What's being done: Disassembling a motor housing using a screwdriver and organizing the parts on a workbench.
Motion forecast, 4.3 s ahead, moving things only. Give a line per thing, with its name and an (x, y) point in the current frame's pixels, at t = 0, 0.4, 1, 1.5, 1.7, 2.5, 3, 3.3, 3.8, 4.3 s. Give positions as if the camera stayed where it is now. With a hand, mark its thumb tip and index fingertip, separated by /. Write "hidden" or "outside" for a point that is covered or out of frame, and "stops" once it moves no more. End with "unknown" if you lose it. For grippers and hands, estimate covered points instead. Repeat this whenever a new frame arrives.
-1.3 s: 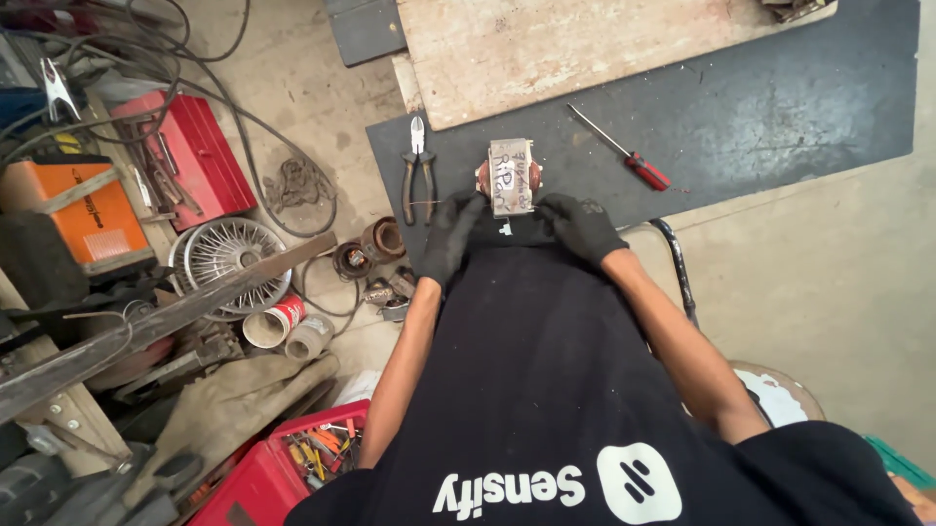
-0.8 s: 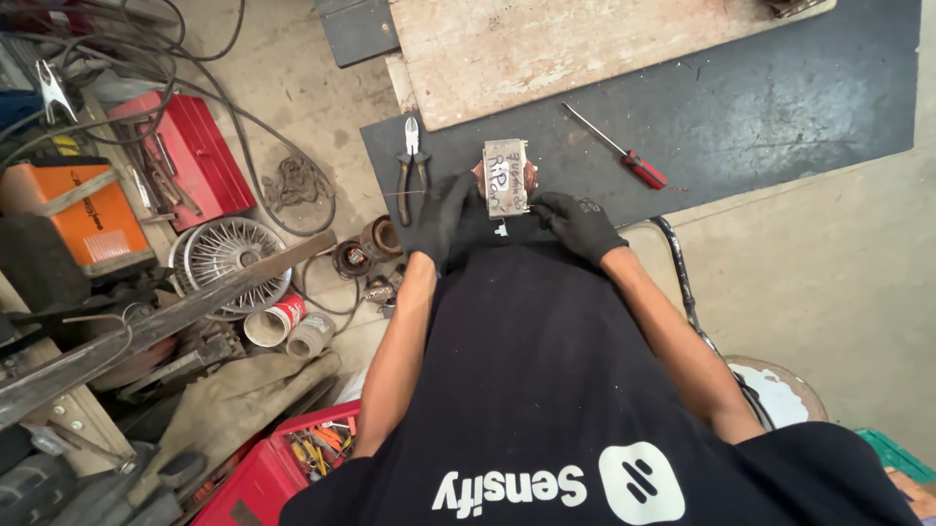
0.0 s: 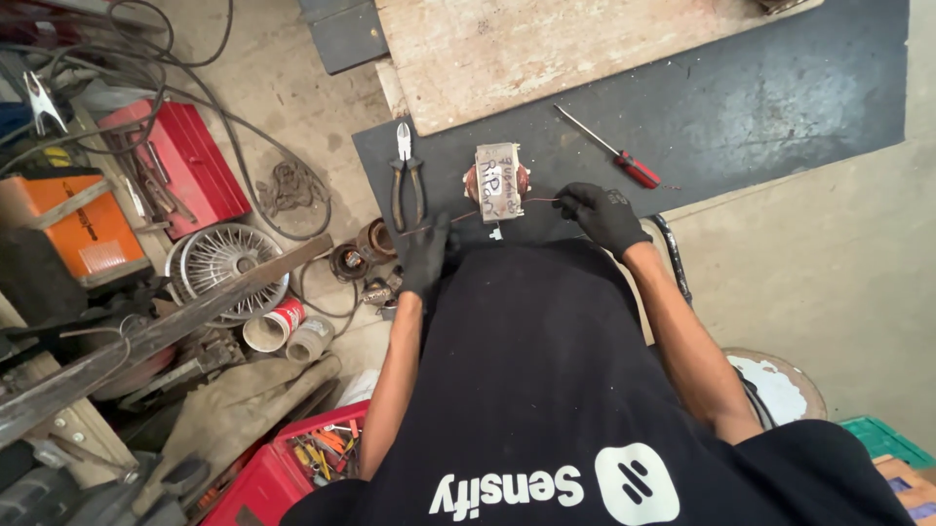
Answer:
thin copper wire: (484, 210) (484, 205) (481, 206) (467, 208) (486, 204) (472, 213) (456, 218) stops
left hand: (457, 215)/(441, 209) (436, 230)/(441, 207) (405, 209)/(416, 222) (363, 216)/(321, 203) (409, 202)/(406, 196) (507, 194)/(507, 171) (514, 213)/(507, 206) (534, 214)/(524, 191) (539, 187)/(533, 178) (429, 180)/(437, 183)
right hand: (564, 201)/(554, 199) (569, 202)/(561, 202) (578, 204)/(571, 201) (552, 202)/(545, 199) (577, 197)/(572, 192) (553, 168)/(550, 174) (536, 182)/(528, 177) (535, 188)/(539, 180) (538, 201)/(536, 187) (528, 194)/(528, 192)

